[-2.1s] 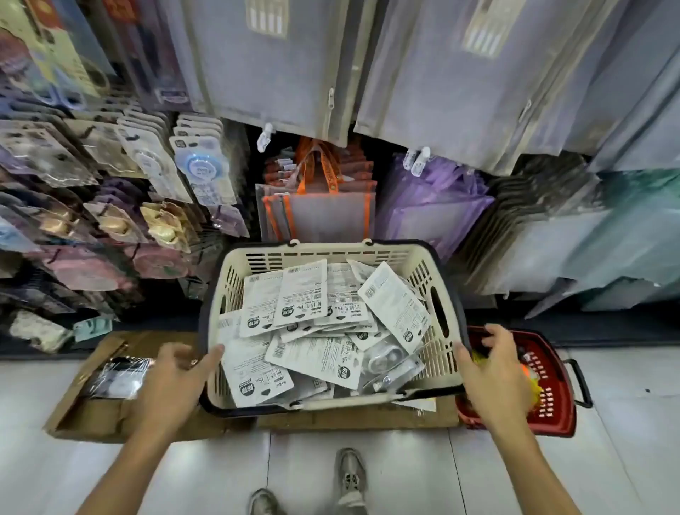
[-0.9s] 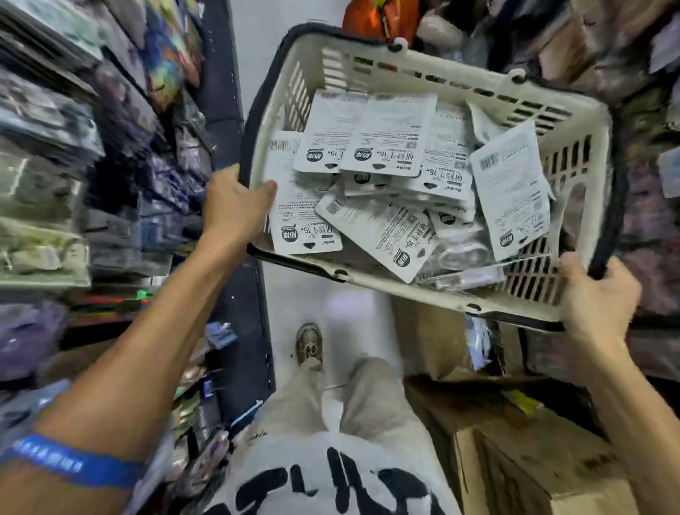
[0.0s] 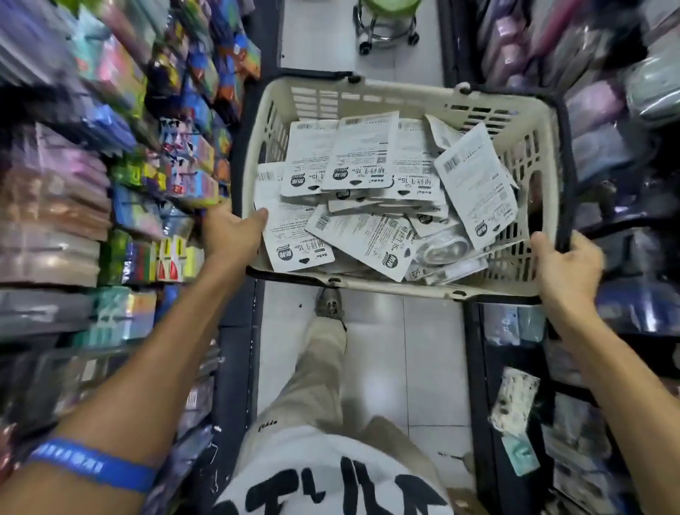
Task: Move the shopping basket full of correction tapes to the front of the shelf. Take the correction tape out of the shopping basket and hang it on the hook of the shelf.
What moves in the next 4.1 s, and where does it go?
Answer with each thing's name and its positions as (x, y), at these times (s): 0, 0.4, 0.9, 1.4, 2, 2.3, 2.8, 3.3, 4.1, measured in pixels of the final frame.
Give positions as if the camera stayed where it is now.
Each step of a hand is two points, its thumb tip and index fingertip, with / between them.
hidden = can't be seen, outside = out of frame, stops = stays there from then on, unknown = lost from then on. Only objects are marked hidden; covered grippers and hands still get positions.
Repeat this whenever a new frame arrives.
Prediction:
beige shopping basket: (404, 189) outside outside outside outside outside outside (321, 6) (331, 5)
left hand: (264, 198)/(259, 193) outside outside outside outside outside outside (337, 34)/(348, 39) (356, 30)/(361, 45)
right hand: (535, 222)/(532, 230) outside/(505, 10) outside outside outside outside outside outside outside

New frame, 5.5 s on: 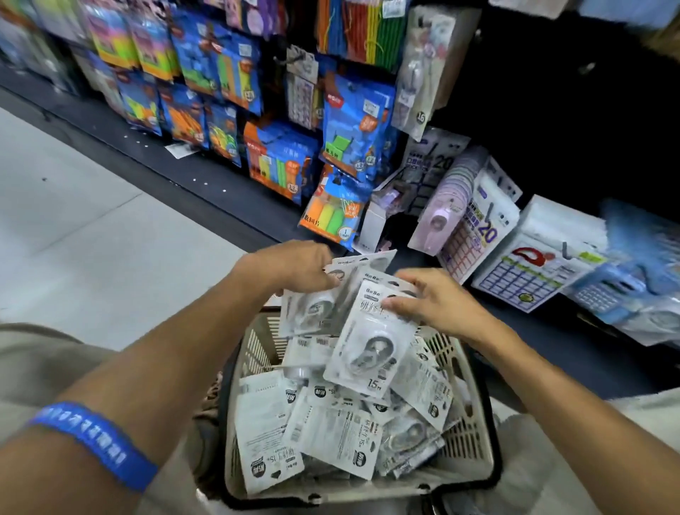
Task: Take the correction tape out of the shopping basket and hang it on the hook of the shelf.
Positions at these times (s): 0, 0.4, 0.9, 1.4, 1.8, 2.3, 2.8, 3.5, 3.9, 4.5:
white correction tape pack: (372, 336) (410, 291) (409, 293) (478, 170) (462, 107) (491, 39) hidden hidden hidden hidden
white correction tape pack: hidden hidden hidden (360, 178) (366, 177) (411, 127) (469, 96) (443, 68) hidden hidden
white correction tape pack: (359, 278) (393, 194) (404, 197) (369, 61) (386, 68) (393, 20) (401, 32) (491, 79) (475, 84) (511, 40)
white correction tape pack: (313, 308) (337, 277) (343, 278) (298, 177) (310, 180) (349, 150) (363, 145) (359, 126) (369, 109) (448, 92)
left hand: (339, 281)/(314, 277) (371, 247)/(350, 260) (372, 251)/(369, 263) (342, 127)/(338, 145) (356, 125)/(336, 148) (391, 69)/(400, 96) (366, 57)/(362, 104) (374, 25)/(351, 82) (365, 15)/(364, 65) (372, 30)/(375, 27)
right hand: (380, 304)/(389, 300) (412, 232)/(418, 222) (411, 222)/(431, 224) (526, 90)/(517, 102) (499, 28)/(499, 52) (420, 150)/(412, 146) (474, 103)/(487, 112) (494, 121)/(494, 115) (471, 124)/(475, 116) (454, 114)/(454, 112)

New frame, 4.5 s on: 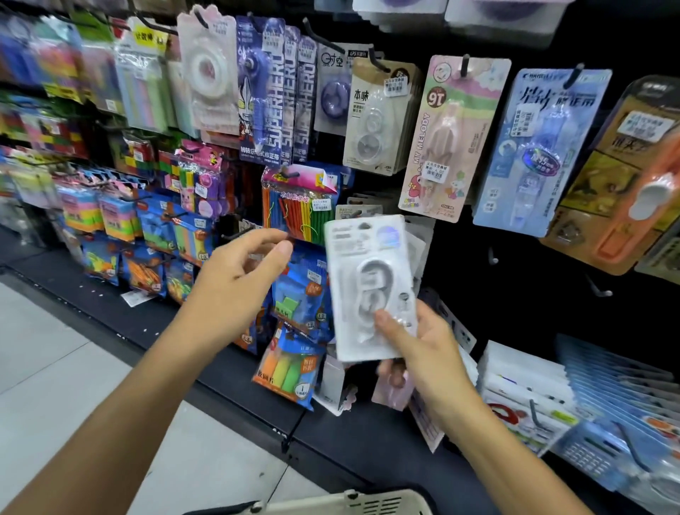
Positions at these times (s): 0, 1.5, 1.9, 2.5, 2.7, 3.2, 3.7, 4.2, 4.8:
white correction tape pack: (371, 287) (390, 268) stops
white correction tape pack: hidden outside outside outside outside outside (243, 491) hidden hidden
left hand: (288, 251)/(293, 244) outside outside outside outside outside outside (277, 512)/outside (253, 506)/(240, 486)
right hand: (377, 313)/(379, 307) outside outside (329, 491)/(336, 480) outside outside outside (325, 509)/outside outside

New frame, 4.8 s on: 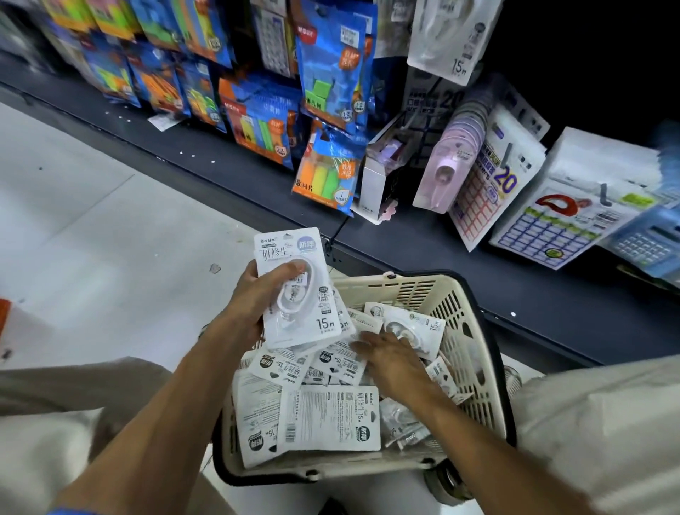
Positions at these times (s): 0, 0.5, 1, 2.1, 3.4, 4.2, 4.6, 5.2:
white correction tape pack: (348, 350) (437, 160) outside outside hidden hidden hidden hidden
white correction tape pack: (297, 287) (330, 121) (310, 2) (364, 32) (465, 9) outside hidden hidden
white correction tape pack: (335, 324) (401, 159) outside (401, 110) outside (320, 12) outside outside
white correction tape pack: hidden hidden (410, 52) hidden hidden hidden (353, 41) (339, 25)
left hand: (302, 267)/(289, 258) (350, 89)/(327, 62) outside outside/(375, 0) outside outside (363, 14)/outside (347, 21)/outside
right hand: (366, 359)/(347, 336) (465, 144)/(448, 151) outside outside (467, 13)/(475, 21) (430, 15)/outside outside/(445, 6) (414, 22)/outside

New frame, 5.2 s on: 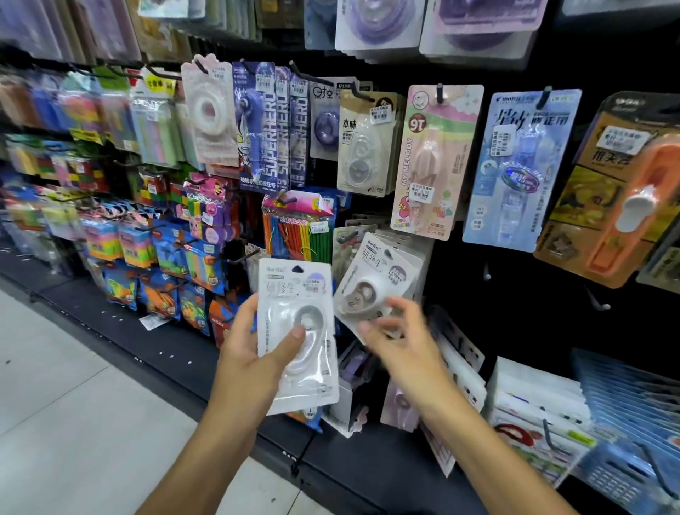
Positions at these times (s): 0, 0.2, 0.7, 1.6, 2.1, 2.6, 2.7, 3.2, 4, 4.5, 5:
white correction tape pack: (297, 334) (343, 314) (388, 303) (391, 311) stops
left hand: (304, 331)/(288, 291) (315, 328)/(293, 284) (291, 339)/(267, 300) (302, 509)/(312, 467) outside outside outside outside outside outside outside
right hand: (350, 336)/(369, 305) (354, 334)/(361, 308) (407, 313)/(406, 289) (392, 476)/(391, 441) outside outside outside outside outside outside outside

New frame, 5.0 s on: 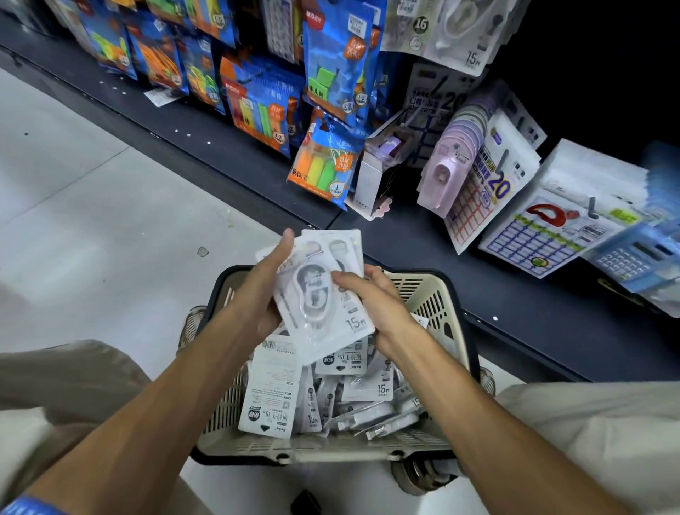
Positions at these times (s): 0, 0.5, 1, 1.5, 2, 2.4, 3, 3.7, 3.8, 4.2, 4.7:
white correction tape pack: hidden hidden hidden hidden (376, 327) (372, 347) (362, 348) outside outside outside outside
bunch of white correction tape packs: (317, 295) (304, 279) (266, 267) (340, 309) (323, 304) (307, 285) (310, 284) outside outside outside outside
left hand: (307, 244)/(323, 261) (313, 278)/(315, 271) (283, 271)/(269, 252) (318, 289)/(324, 292) (327, 310)/(332, 299) (319, 292)/(311, 275) (324, 291)/(313, 269) outside outside outside outside
right hand: (329, 279)/(341, 269) (338, 269)/(322, 282) (345, 349)/(346, 347) (362, 255)/(371, 265) (390, 228)/(384, 232) (390, 324)/(385, 302) (351, 362)/(359, 331) (489, 2)/outside outside outside (388, 12)/(401, 4)

